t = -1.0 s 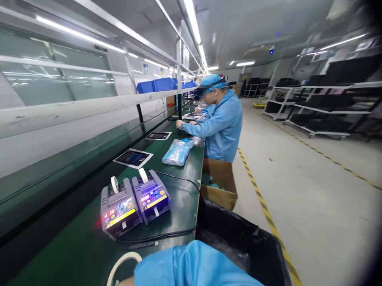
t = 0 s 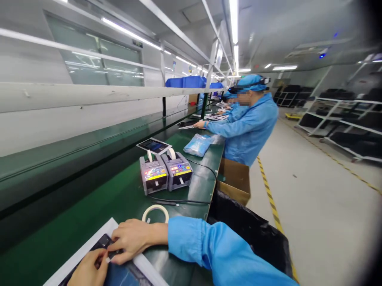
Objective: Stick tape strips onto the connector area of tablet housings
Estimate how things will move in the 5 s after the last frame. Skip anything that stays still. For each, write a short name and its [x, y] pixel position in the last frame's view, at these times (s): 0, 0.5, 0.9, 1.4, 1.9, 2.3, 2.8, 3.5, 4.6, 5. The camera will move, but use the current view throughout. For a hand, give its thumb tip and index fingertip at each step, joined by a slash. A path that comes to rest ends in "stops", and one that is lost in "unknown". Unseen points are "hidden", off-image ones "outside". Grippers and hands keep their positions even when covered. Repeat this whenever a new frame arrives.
small white tape strip: [108, 260] [117, 270] [118, 265] [118, 267] [113, 255] [112, 257] [114, 264] outside outside outside
left hand: [103, 253]/[105, 256] [106, 265]/[112, 266] [111, 263]/[115, 268] [112, 262]/[116, 268] [111, 263]/[116, 269] [112, 263]/[116, 271] [114, 266]/[117, 270] outside outside outside
right hand: [109, 266]/[106, 250] [119, 269]/[112, 260] [123, 264]/[117, 258] [125, 264]/[118, 258] [121, 253]/[117, 251] [122, 255]/[118, 255] [122, 264]/[118, 260] outside outside outside

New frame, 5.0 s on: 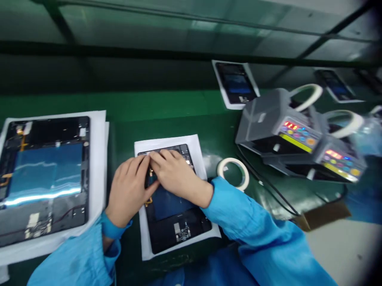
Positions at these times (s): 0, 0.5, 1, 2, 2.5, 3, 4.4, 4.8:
small white tape strip: [311, 173] [319, 172] [254, 185] [189, 156] [195, 158] [361, 180] hidden hidden
small white tape strip: hidden hidden hidden hidden hidden [279, 146] [192, 160] [192, 160]
left hand: [156, 177]/[152, 158] [161, 174]/[152, 157] [172, 179]/[167, 169] [185, 162]/[183, 166] [185, 163]/[183, 168] [186, 156]/[185, 160] [184, 162]/[183, 167] [185, 163]/[183, 168]
right hand: [157, 171]/[152, 165] [306, 180]/[315, 171] [246, 190]/[244, 188] [195, 161]/[192, 155] [203, 165]/[199, 157] [342, 182]/[363, 170] [194, 161]/[192, 157] [194, 161]/[192, 159]

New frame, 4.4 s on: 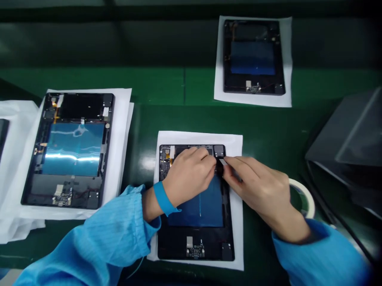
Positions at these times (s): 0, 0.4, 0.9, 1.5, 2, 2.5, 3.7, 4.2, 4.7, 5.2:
open tablet housing with blue battery on white sheet: [254, 57] [254, 57] [254, 57] [254, 57] [254, 57] [212, 63] [196, 189] [202, 201] stops
small white tape strip: hidden hidden hidden hidden hidden hidden outside [371, 242] [183, 148] [183, 149]
left hand: [214, 165]/[209, 169] [213, 165]/[209, 171] [213, 165]/[208, 170] [213, 166]/[208, 170] [205, 212]/[198, 209] [197, 221]/[189, 215] [195, 208]/[188, 205] [194, 209]/[186, 207] [182, 174]/[179, 154] [182, 176]/[179, 156]
right hand: [227, 165]/[226, 160] [227, 166]/[226, 162] [224, 166]/[224, 164] [221, 168]/[221, 164] [229, 174]/[229, 154] [201, 102]/[208, 99] outside [322, 234]/[327, 231] [186, 148]/[183, 140] [185, 152]/[182, 146]

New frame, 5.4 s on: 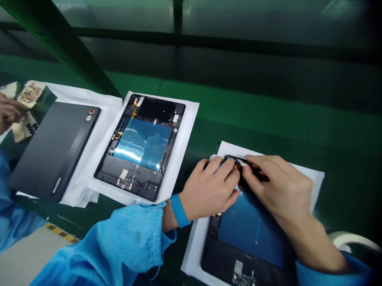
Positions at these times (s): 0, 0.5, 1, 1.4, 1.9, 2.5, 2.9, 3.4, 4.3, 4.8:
small white tape strip: [242, 164] [238, 163] [234, 163] [239, 156] [245, 159] stops
small white tape strip: outside outside outside outside outside [321, 211] [334, 206] [338, 213] [307, 208] [301, 213]
left hand: [240, 190]/[238, 170] [240, 189]/[236, 171] [238, 189]/[236, 171] [237, 182]/[244, 164] [243, 180]/[247, 164] [280, 205]/[270, 195] [310, 201]/[289, 193] [316, 197]/[298, 201] [312, 197]/[295, 198] [300, 190]/[288, 192]
right hand: [247, 166]/[244, 160] [243, 167]/[240, 164] [242, 170]/[238, 165] [257, 189]/[240, 173] outside [343, 224]/[333, 213] [345, 210]/[324, 195] [340, 209]/[321, 192] [317, 209]/[307, 189] [309, 215]/[303, 196]

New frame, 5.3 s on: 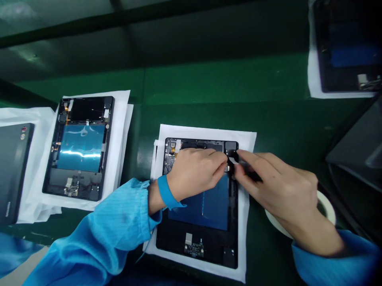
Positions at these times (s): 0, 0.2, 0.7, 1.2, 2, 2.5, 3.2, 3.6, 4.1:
right hand: [239, 166]/[236, 153] [239, 165]/[236, 152] [237, 163]/[236, 155] [234, 160]/[232, 160] [249, 172]/[250, 156] [273, 201]/[263, 168] [238, 206]/[231, 184] [235, 192]/[231, 171] [230, 184]/[233, 162]

